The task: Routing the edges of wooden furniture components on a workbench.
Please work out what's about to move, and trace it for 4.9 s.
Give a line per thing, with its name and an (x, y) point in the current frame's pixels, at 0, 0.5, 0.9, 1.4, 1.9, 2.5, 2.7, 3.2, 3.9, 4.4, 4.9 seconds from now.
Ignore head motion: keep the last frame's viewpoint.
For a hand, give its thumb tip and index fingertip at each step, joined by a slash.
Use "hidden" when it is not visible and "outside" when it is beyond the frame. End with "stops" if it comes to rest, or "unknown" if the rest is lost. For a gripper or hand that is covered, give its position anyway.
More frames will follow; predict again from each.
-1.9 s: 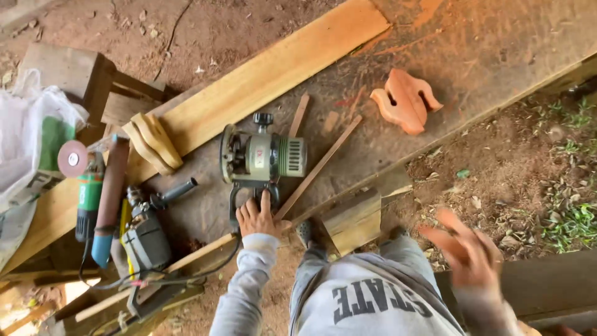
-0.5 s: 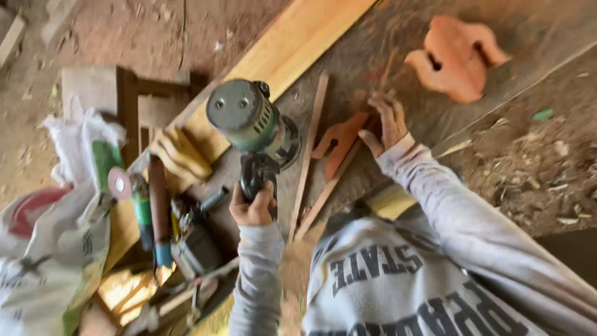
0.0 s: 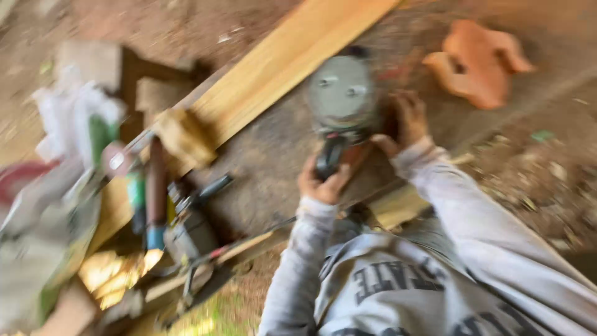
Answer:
green electric wood router: (342, 107) (343, 114) (331, 113) (343, 118) (351, 105) (365, 101) (366, 100) (371, 96) (378, 89) (390, 91) (387, 88)
curved reddish wooden piece with slot: (364, 153) (344, 171) (351, 164) (352, 162) (358, 160) (362, 155) (367, 157) stops
left hand: (350, 166)/(336, 159) (330, 165)/(316, 152) (330, 164)/(320, 167) (334, 167)/(325, 171) (339, 160)/(335, 158) (340, 162)/(341, 158) (339, 162)/(340, 157) (337, 157)/(340, 150) (337, 150)/(340, 142) (346, 149)/(349, 141) (344, 147)/(346, 140)
right hand: (371, 141)/(393, 98) (360, 152)/(371, 128) (367, 144)/(372, 119) (369, 150)/(376, 119) (374, 141)/(386, 113) (386, 131)/(392, 121) (394, 132)/(398, 124) (396, 133)/(404, 125) (406, 136)/(413, 129) stops

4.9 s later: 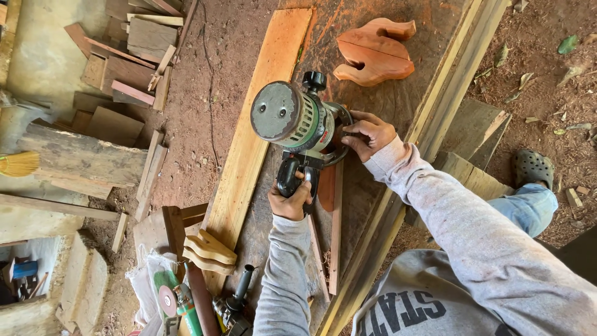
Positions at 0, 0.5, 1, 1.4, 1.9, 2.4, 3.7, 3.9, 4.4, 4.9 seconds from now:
green electric wood router: (299, 123) (302, 122) (302, 121) (304, 121) (299, 126) (292, 137) (282, 155) (278, 156) (274, 169) (271, 182)
left hand: (307, 185)/(302, 178) (309, 183)/(303, 176) (309, 183)/(304, 176) (309, 183)/(304, 176) (308, 187)/(303, 180) (306, 196)/(301, 190) (301, 211)/(296, 206) (302, 213)/(297, 207) (304, 222)/(297, 217) (305, 234)/(297, 230)
right hand: (343, 139)/(344, 130) (344, 137)/(345, 129) (344, 136)/(346, 130) (346, 137)/(348, 130) (341, 140)/(343, 132) (335, 148)/(338, 139) (329, 167)/(320, 145) (329, 169)/(319, 146) (329, 177)/(315, 151) (330, 188)/(312, 162)

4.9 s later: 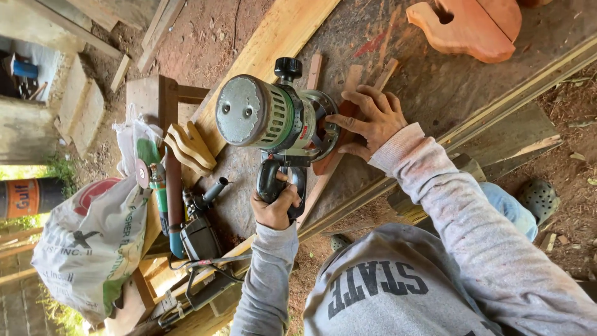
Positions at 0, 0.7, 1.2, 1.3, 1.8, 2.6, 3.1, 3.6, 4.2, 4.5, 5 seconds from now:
green electric wood router: (275, 119) (271, 130) (267, 131) (267, 132) (269, 132) (269, 132) (266, 131) (264, 132) (235, 121) (231, 134) (238, 116)
curved reddish wooden piece with slot: (339, 137) (341, 134) (339, 135) (340, 135) (339, 134) (337, 136) (336, 137) (335, 137) (322, 136) (324, 139) (355, 121)
left hand: (292, 188)/(286, 181) (289, 197)/(284, 190) (290, 198)/(282, 191) (290, 198)/(282, 191) (291, 197)/(285, 190) (291, 199)/(283, 188) (292, 199)/(282, 189) (291, 199)/(280, 185) (261, 180)/(250, 181) (244, 184)/(237, 188) (253, 161)/(246, 155)
right hand: (337, 150)/(329, 115) (331, 156)/(327, 122) (328, 155)/(324, 121) (328, 156)/(323, 121) (327, 158)/(321, 121) (324, 165)/(320, 120) (323, 166)/(318, 118) (322, 165)/(317, 119) (328, 164)/(330, 95) (328, 168)/(333, 96) (379, 110)/(363, 89)

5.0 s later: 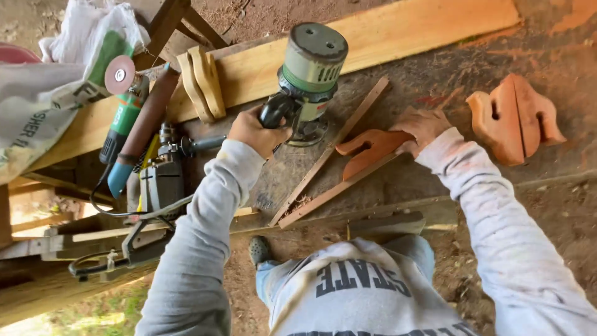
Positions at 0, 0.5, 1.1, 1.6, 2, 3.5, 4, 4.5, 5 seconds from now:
green electric wood router: (307, 86) (303, 94) (305, 89) (311, 94) (313, 92) (327, 114) (328, 112) (336, 106) (337, 103)
curved reddish wooden piece with slot: (372, 150) (388, 107) (360, 150) (363, 150) (339, 163) (339, 173) (334, 170) (341, 169) (339, 168)
left hand: (293, 137)/(284, 126) (290, 145)/(281, 133) (290, 139)/(282, 129) (294, 146)/(290, 136) (301, 144)/(294, 134) (314, 183)/(312, 175) (311, 182)/(310, 173) (314, 175)/(313, 167) (313, 173)/(313, 162)
right hand: (398, 153)/(394, 130) (371, 134)/(375, 139) (370, 157)/(374, 138) (383, 160)/(377, 138) (356, 165)/(350, 150) (361, 150)/(361, 129) (354, 151)/(356, 130) (365, 146)/(364, 130) (364, 145)/(367, 128)

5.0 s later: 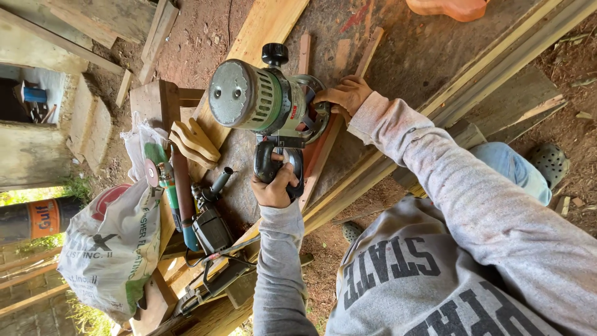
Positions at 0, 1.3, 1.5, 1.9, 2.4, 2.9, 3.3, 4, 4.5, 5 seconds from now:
green electric wood router: (267, 104) (269, 100) (270, 101) (268, 109) (263, 123) (259, 132) (258, 142) (261, 158) (260, 171) (259, 182)
curved reddish wooden piece with slot: (316, 147) (318, 147) (317, 148) (318, 149) (324, 138) (322, 131) (320, 129) (312, 126) (309, 131) (307, 133)
left hand: (288, 168)/(281, 160) (287, 165)/(281, 156) (287, 166)/(281, 157) (288, 172)/(282, 165) (286, 184)/(280, 178) (285, 196)/(277, 186) (285, 205)/(276, 195) (288, 220)/(279, 210) (288, 232)/(279, 221) (288, 242)/(280, 232)
right hand: (327, 113)/(315, 99) (328, 116)/(321, 98) (328, 117)/(322, 99) (327, 112)/(318, 100) (331, 110)/(318, 103) (337, 109)/(317, 107) (333, 109)/(316, 108) (323, 130)/(316, 113) stops

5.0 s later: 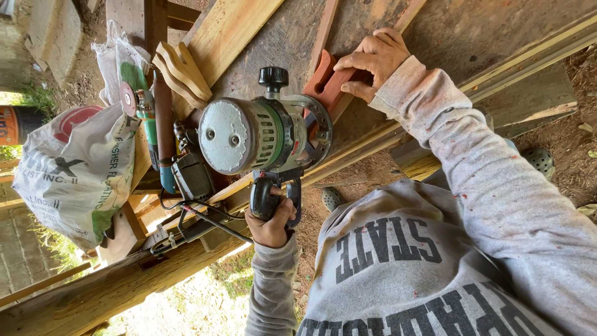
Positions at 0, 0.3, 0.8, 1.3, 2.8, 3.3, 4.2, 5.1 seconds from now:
green electric wood router: (263, 135) (262, 138) (264, 138) (267, 138) (277, 21) outside outside (262, 3)
curved reddish wooden piece with slot: (326, 88) (324, 88) (325, 87) (327, 86) (353, 95) (390, 78) (409, 80) (404, 47)
left hand: (287, 205)/(279, 193) (286, 207)/(278, 193) (286, 207)/(279, 194) (287, 208)/(277, 192) (265, 56)/(261, 50) outside (251, 32)/(241, 22) (246, 41)/(243, 40)
right hand: (342, 87)/(340, 66) (343, 85)/(340, 66) (343, 85)/(341, 66) (343, 86)/(341, 65) (357, 58)/(368, 50) (411, 15)/(402, 22) (380, 55)/outside (386, 79)/(422, 41)

